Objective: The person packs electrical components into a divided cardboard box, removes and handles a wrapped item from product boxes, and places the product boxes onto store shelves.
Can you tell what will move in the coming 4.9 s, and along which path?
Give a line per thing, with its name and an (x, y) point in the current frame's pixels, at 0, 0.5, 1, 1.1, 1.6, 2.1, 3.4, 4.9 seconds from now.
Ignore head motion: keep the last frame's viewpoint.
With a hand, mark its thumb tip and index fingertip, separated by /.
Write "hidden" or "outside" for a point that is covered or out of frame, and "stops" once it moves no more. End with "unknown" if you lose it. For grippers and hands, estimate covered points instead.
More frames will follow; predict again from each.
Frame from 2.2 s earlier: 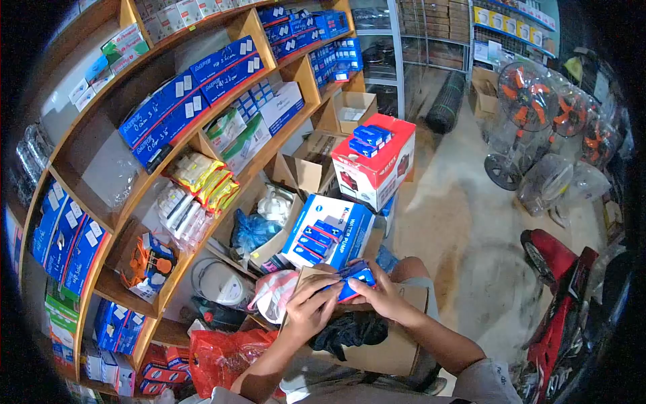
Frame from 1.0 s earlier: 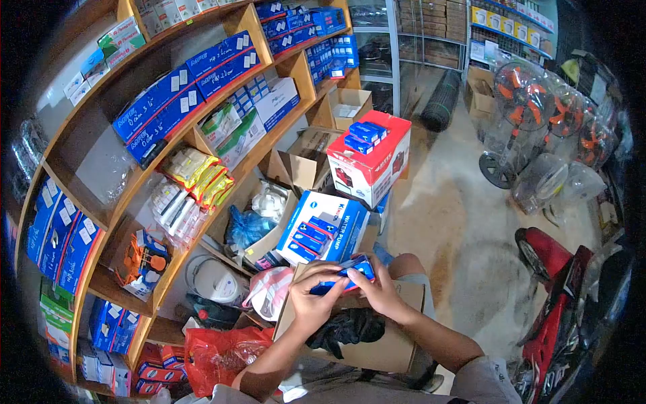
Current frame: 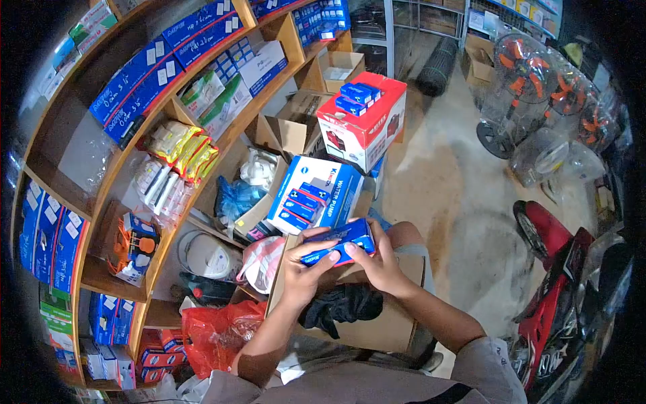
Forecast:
small blue MPE box: (338, 243) (324, 248) (350, 99) stops
black cloth: (341, 307) (341, 307) (341, 307) (355, 285) (355, 283) (334, 291) stops
small blue MPE box: (293, 219) (293, 219) (293, 219) (293, 219) (293, 219) (293, 219) (262, 208) (296, 255)
left hand: (337, 256)/(336, 242) (323, 259)/(325, 247) (339, 280)/(336, 238) (344, 292)/(349, 254) (338, 293)/(356, 267) (292, 230)/(270, 202) (225, 204)/(261, 191) (292, 237)/(268, 206)
right hand: (346, 246)/(352, 223) (336, 255)/(335, 218) (348, 100)/(357, 97) (346, 97)/(360, 90) (332, 132)/(338, 118) (318, 211)/(301, 181) (283, 214)/(266, 193) (332, 278)/(316, 243)

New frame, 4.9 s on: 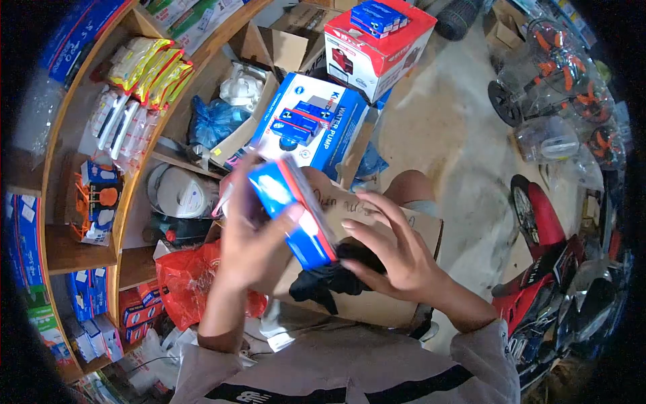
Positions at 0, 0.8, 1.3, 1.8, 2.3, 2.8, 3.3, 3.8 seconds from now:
black cloth: (333, 275) (368, 226) (309, 282) (262, 320) outside outside outside outside
brown cardboard box with handwriting: (358, 258) (358, 258) (337, 267) (231, 310) (190, 391) (192, 389) (173, 369) (170, 365)
small blue MPE box: (293, 212) (292, 129) stops
left hand: (300, 208)/(260, 149) (293, 144)/(286, 119) (276, 276)/(256, 238) (199, 339)/(176, 315) outside outside (194, 378)/(197, 369) (204, 368)/(211, 362)
right hand: (351, 265)/(340, 223) (389, 239)/(386, 202) (335, 301)/(310, 282) (272, 325)/(271, 288) outside outside outside outside

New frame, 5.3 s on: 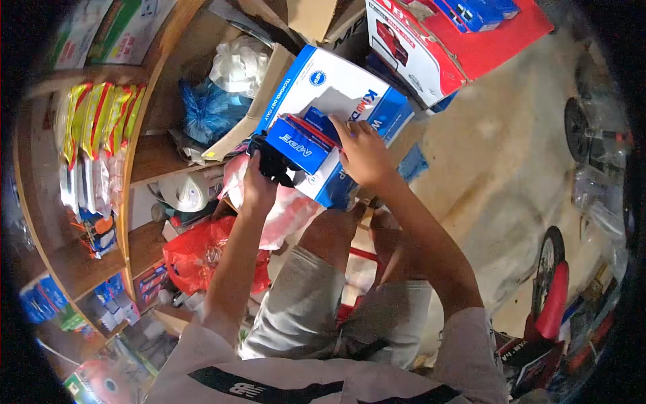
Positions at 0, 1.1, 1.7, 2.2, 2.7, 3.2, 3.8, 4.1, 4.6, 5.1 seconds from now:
small blue MPE box: (298, 145) (301, 158) (373, 247) hidden hidden hidden hidden hidden hidden hidden
small blue MPE box: (312, 131) (315, 145) (421, 241) hidden hidden hidden hidden hidden hidden hidden
small blue MPE box: (324, 123) (311, 121) (511, 194) hidden hidden hidden hidden hidden hidden hidden
small blue MPE box: hidden (325, 115) (532, 189) hidden hidden hidden hidden hidden hidden hidden
left hand: (251, 149)/(269, 140) (300, 141)/(298, 137) (386, 253)/(360, 207) unknown
right hand: (342, 151)/(337, 115) (319, 138)/(334, 120) (488, 299)/(483, 204) unknown

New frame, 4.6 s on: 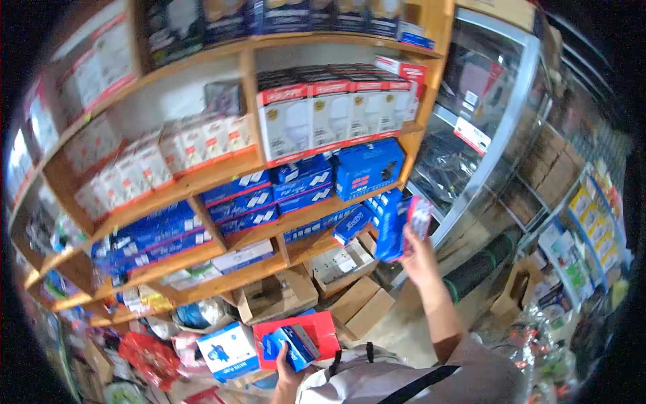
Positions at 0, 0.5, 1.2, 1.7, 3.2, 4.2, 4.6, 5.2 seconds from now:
small blue MPE box: (288, 349) (262, 364) (281, 337) (281, 335) (274, 321) (283, 303) (303, 284) (284, 303)
small blue MPE box: (302, 343) (274, 357) (294, 331) (294, 330) (288, 318) (295, 297) (313, 277) (306, 265)
small blue MPE box: (392, 232) (413, 205) (427, 32) (416, 23) (415, 32) stops
small blue MPE box: (418, 219) (435, 198) (454, 33) (446, 22) (443, 27) (412, 19) (411, 25) (411, 25)
left hand: (283, 344)/(296, 336) (253, 359)/(265, 351) (268, 334)/(280, 325) (271, 330)/(276, 323) (265, 316)/(275, 309) (277, 296)/(283, 292) (290, 275)/(309, 268) (266, 298)/(289, 281)
right hand: (408, 227)/(404, 218) (430, 202)/(421, 193) (440, 23)/(438, 28) (424, 21)/(432, 24) (429, 28)/(443, 33) (411, 9)/(422, 5) (319, 272)/(305, 240) (311, 264)/(304, 240)

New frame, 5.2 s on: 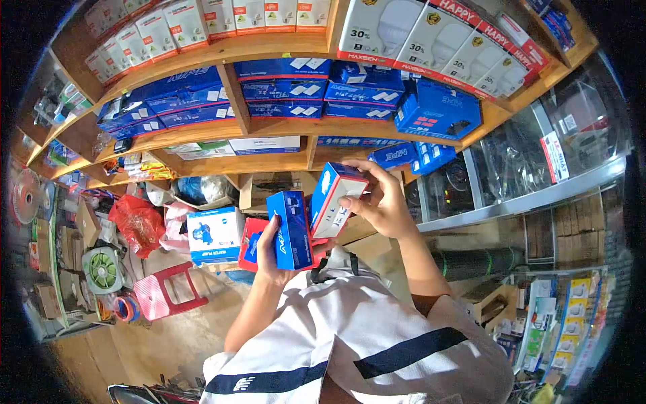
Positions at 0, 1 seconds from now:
small blue MPE box: (289, 230) (274, 231)
small blue MPE box: (336, 200) (564, 100)
left hand: (270, 218)/(305, 203) (263, 220)/(277, 217)
right hand: (344, 203)/(346, 166) (577, 123)/(578, 115)

